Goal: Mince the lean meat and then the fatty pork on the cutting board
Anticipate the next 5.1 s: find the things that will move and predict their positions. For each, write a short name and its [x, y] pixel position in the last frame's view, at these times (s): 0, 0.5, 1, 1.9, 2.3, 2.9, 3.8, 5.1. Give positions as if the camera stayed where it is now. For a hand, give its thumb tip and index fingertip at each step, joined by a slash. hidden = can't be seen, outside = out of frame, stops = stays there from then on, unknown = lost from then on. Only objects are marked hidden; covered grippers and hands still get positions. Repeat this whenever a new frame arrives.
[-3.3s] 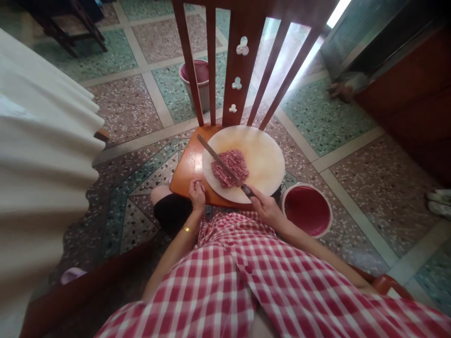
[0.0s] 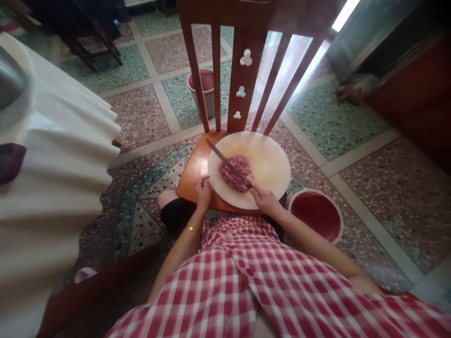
steel cleaver with black handle: [228, 163] [240, 175] [240, 173] [246, 153] [247, 152] [246, 205] [243, 169] [245, 156]
left hand: [206, 180]/[209, 177] [206, 180]/[209, 178] [208, 180]/[212, 178] [212, 180]/[215, 179] [212, 181]/[215, 179] [213, 183]/[217, 179] [219, 151]/[222, 152] [239, 191]/[240, 190]
right hand: [255, 193]/[250, 181] [260, 194]/[254, 184] [262, 194]/[256, 184] [269, 189]/[266, 176] [270, 189]/[267, 176] [278, 217]/[273, 209] [265, 174]/[268, 176] [265, 185]/[262, 173]

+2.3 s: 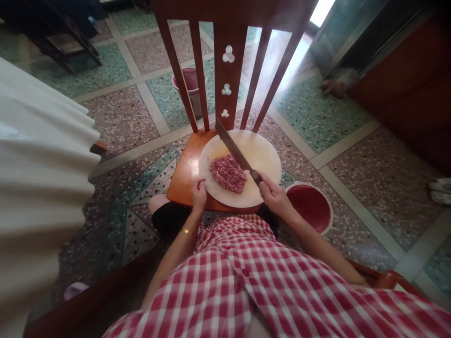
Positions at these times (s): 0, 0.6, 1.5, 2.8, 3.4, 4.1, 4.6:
steel cleaver with black handle: [235, 151] [238, 204] [233, 168] [233, 156] [242, 134] [230, 169] [225, 158]
left hand: [203, 183]/[206, 181] [203, 185]/[207, 180] [207, 152]/[210, 153] [231, 191]/[231, 190] [223, 177]/[225, 172] [209, 184]/[211, 183] [210, 182]/[212, 181]
right hand: [260, 186]/[256, 174] [270, 213]/[265, 205] [255, 172]/[258, 173] [254, 183]/[251, 171] [262, 185]/[261, 166] [250, 193]/[245, 181] [248, 192]/[244, 178]

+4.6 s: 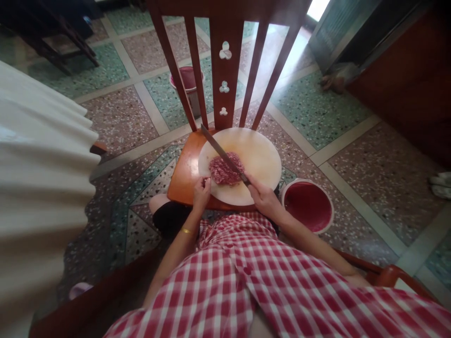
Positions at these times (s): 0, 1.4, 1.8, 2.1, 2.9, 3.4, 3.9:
steel cleaver with black handle: [224, 156] [234, 164] [239, 164] [263, 174] [229, 170] [244, 152] [232, 165]
left hand: [210, 180]/[211, 179] [210, 181]/[211, 181] [211, 180]/[212, 180] [215, 178]/[216, 175] [225, 171]/[221, 162] [222, 171]/[219, 162] [205, 171]/[201, 164]
right hand: [248, 189]/[243, 175] [254, 185]/[248, 175] [258, 185]/[253, 178] [279, 197]/[273, 193] [245, 196]/[241, 187] [260, 168]/[259, 160] [258, 171]/[253, 163]

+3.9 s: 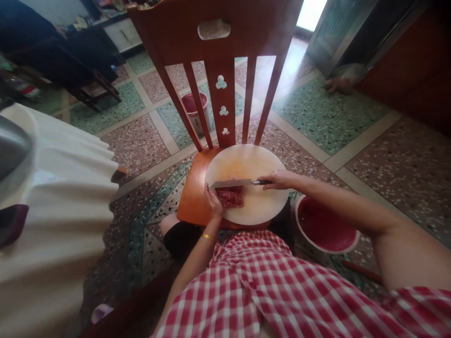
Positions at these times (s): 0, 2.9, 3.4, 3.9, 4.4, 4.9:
steel cleaver with black handle: [237, 183] outside outside outside [243, 170] [225, 174]
pile of minced lean meat: [229, 196] outside stops
left hand: [210, 192]/[207, 184] outside outside unknown
right hand: [263, 188]/[258, 180] outside outside [104, 112]/[114, 121] [263, 186]/[262, 176] [250, 183]/[245, 176]

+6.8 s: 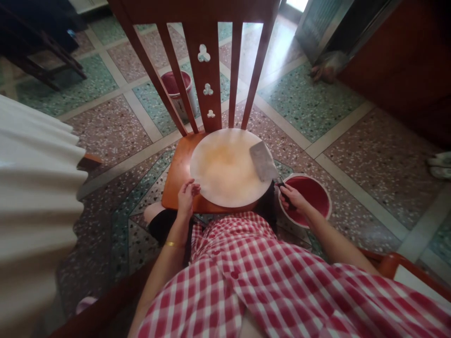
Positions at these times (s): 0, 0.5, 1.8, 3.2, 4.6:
steel cleaver with black handle: [264, 163] [240, 182] hidden hidden hidden
right hand: [279, 188]/[275, 188] [259, 204]/[257, 204] unknown

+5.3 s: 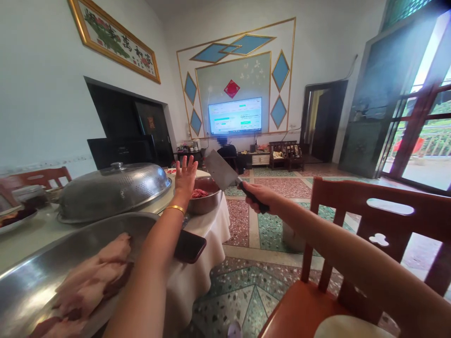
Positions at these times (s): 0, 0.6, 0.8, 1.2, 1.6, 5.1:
steel cleaver with black handle: [222, 172] [223, 171] [217, 167] [218, 184] [224, 182] [211, 188]
left hand: [195, 174]/[201, 161] [206, 175]/[208, 162] [195, 169]/[194, 155] [222, 181]/[227, 167] [223, 183]/[230, 171] [196, 173]/[195, 171]
right hand: [242, 182]/[239, 190] [239, 181]/[235, 189] [238, 186]/[239, 186] [233, 193]/[234, 190] [234, 190]/[235, 188] [234, 202]/[236, 199]

